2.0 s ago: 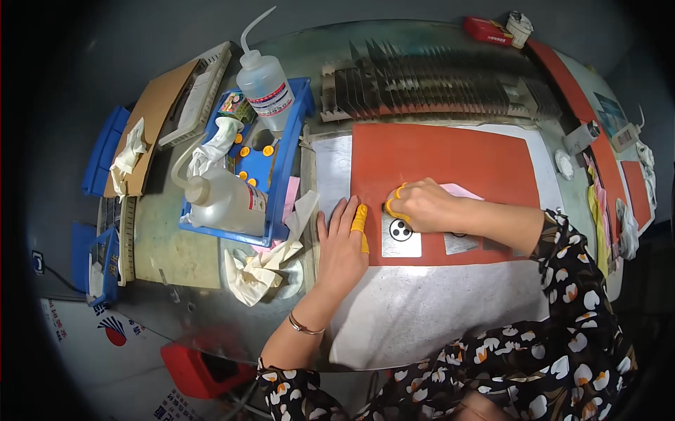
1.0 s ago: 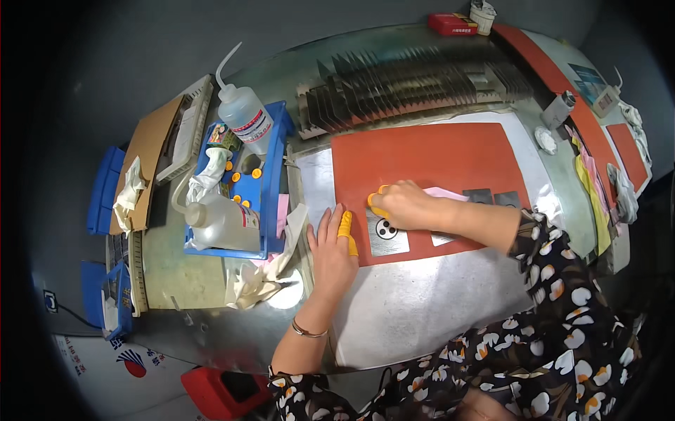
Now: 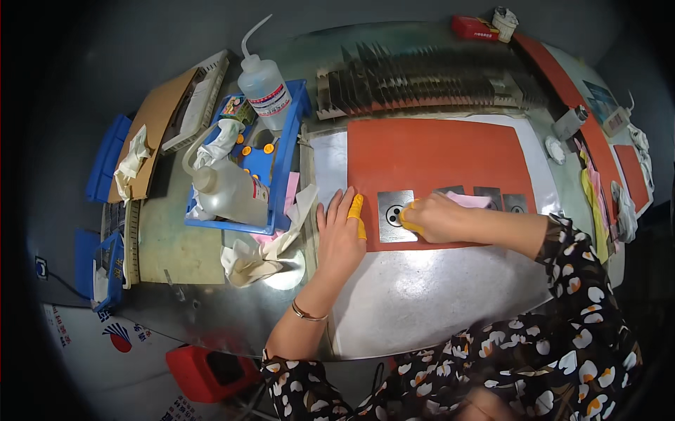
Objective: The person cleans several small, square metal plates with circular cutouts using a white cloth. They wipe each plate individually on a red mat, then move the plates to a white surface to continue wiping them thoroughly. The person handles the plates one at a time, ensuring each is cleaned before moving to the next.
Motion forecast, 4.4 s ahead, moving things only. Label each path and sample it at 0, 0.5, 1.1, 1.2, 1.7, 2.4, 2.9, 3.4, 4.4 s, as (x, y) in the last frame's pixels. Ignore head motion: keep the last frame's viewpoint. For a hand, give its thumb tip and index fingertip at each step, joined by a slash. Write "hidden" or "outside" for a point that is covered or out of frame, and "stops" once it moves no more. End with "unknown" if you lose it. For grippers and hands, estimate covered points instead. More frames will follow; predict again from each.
pink wiping cloth: (462, 201) (447, 216) (447, 185) (465, 186) (472, 195) (457, 198) (456, 184) (441, 175) (503, 193)
right hand: (413, 226)/(410, 221) (400, 243)/(397, 240) (394, 201)/(395, 196) (401, 202)/(402, 198) (426, 221)/(424, 218) (397, 222)/(399, 218) (406, 200)/(406, 196) (391, 192)/(390, 187) (440, 205)/(438, 202)

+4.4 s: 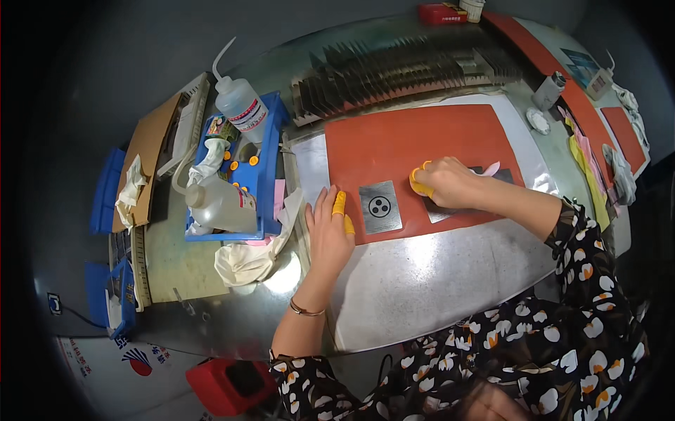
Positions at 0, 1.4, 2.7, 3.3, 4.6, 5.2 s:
pink wiping cloth: (485, 172) hidden (545, 205) (507, 195) hidden hidden
left hand: (344, 221)/(341, 198) (331, 226)/(332, 205) (329, 225)/(331, 201) (331, 228)/(332, 204) (325, 229)/(324, 210) (324, 225)/(323, 207)
right hand: (424, 193)/(421, 190) (511, 233)/(512, 229) (493, 213)/(494, 207) (463, 205)/(461, 203) (557, 138)/(557, 135) (552, 78)/(554, 77)

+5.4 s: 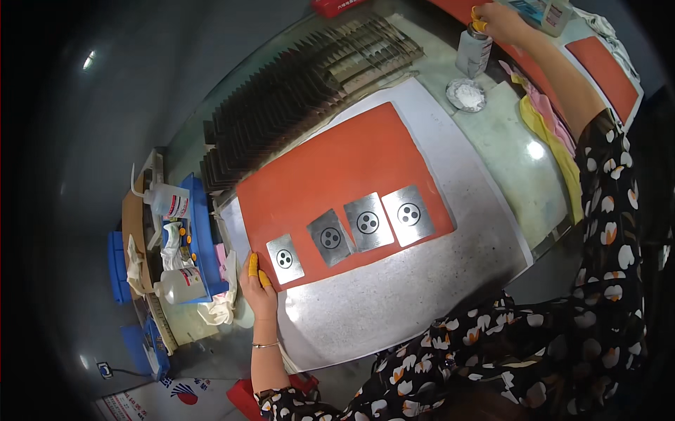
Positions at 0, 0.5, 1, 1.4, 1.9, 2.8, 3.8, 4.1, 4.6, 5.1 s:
pink wiping cloth: hidden (481, 215) (451, 206) (442, 213) (430, 223) (414, 223) (417, 221) (414, 212) (412, 217) (400, 222)
square metal plate with circular cutouts: (330, 238) (330, 238) (330, 238) (330, 238) (322, 249) (316, 252) (308, 260) (300, 260) stops
left hand: (261, 272)/(256, 258) (261, 271)/(256, 258) (263, 270)/(257, 255) (342, 276)/(296, 229) (339, 270)/(307, 222) (341, 268)/(310, 230) (336, 275)/(305, 234) (326, 275)/(305, 241) (295, 260)/(289, 237) (268, 269)/(262, 254)
right hand: (478, 26)/(481, 25) (413, 241)/(413, 229) (402, 217)/(397, 214) (409, 243)/(413, 236) (364, 253)/(370, 246) (359, 240)/(358, 236) (349, 232)/(354, 224) (358, 246)/(362, 235) (354, 253)/(362, 241) (362, 253)/(360, 252)

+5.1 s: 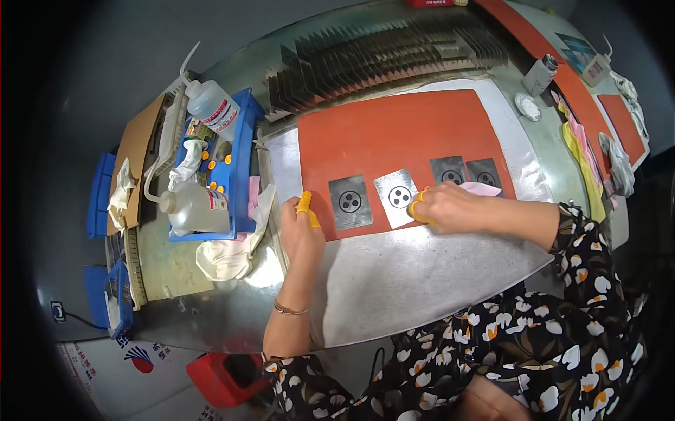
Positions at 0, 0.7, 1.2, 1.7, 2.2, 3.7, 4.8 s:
pink wiping cloth: (475, 189) (446, 182) (455, 151) (436, 164) (405, 195) (407, 180) (573, 159)
left hand: (307, 218)/(305, 198) (309, 219)/(307, 203) (309, 221)/(308, 202) (312, 219)/(308, 201) (312, 216)/(312, 195) (309, 221)/(307, 202) (440, 217)/(428, 157)
right hand: (428, 215)/(426, 213) (395, 211)/(395, 209) (410, 179)/(405, 177) (392, 203)/(389, 202) (354, 226)/(352, 222) (374, 213)/(371, 211) (591, 131)/(594, 115)

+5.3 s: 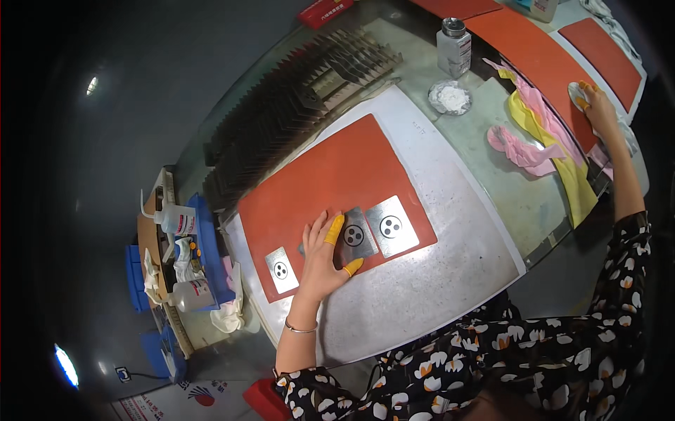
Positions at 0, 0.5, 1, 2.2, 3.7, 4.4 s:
pink wiping cloth: (522, 152) (522, 152) (522, 152) (531, 61) hidden (442, 176)
left hand: (358, 261)/(342, 217) (343, 275)/(313, 234) (324, 263)/(303, 230) (402, 288)/(396, 266) (407, 291)/(398, 264) (409, 286)/(399, 264)
right hand: (585, 100)/(583, 81) (585, 101)/(587, 84) (513, 151)/(512, 124) (479, 27)/(481, 21) (458, 111)/(457, 106) (387, 206)/(385, 205)

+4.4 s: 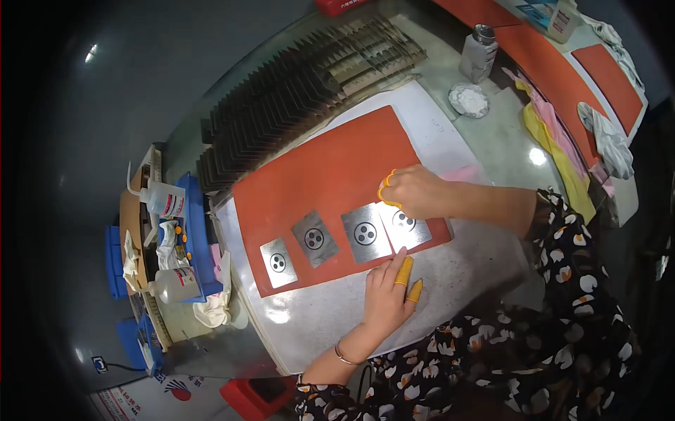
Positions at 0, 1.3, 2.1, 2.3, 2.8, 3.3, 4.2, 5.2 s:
pink wiping cloth: (458, 176) hidden (550, 175) (514, 203) (487, 217) (509, 195) (541, 160) (541, 160)
white cloth with round pad: (609, 141) (609, 141) (609, 141) (609, 141) (609, 141) (609, 141) (612, 145) (413, 334)
left hand: (415, 285)/(408, 262) (324, 273)/(300, 222) (369, 256)/(347, 209) (392, 252)/(375, 211) (301, 274)/(283, 248) (268, 280)/(252, 268) (272, 287)/(257, 277) (410, 300)/(391, 266)
right hand: (397, 201)/(395, 200) (484, 154)/(486, 150) (487, 148)/(487, 141) (446, 225)/(445, 217) (428, 235)/(425, 232) (506, 144)/(508, 137) (584, 119)/(588, 99) (398, 294)/(383, 273)

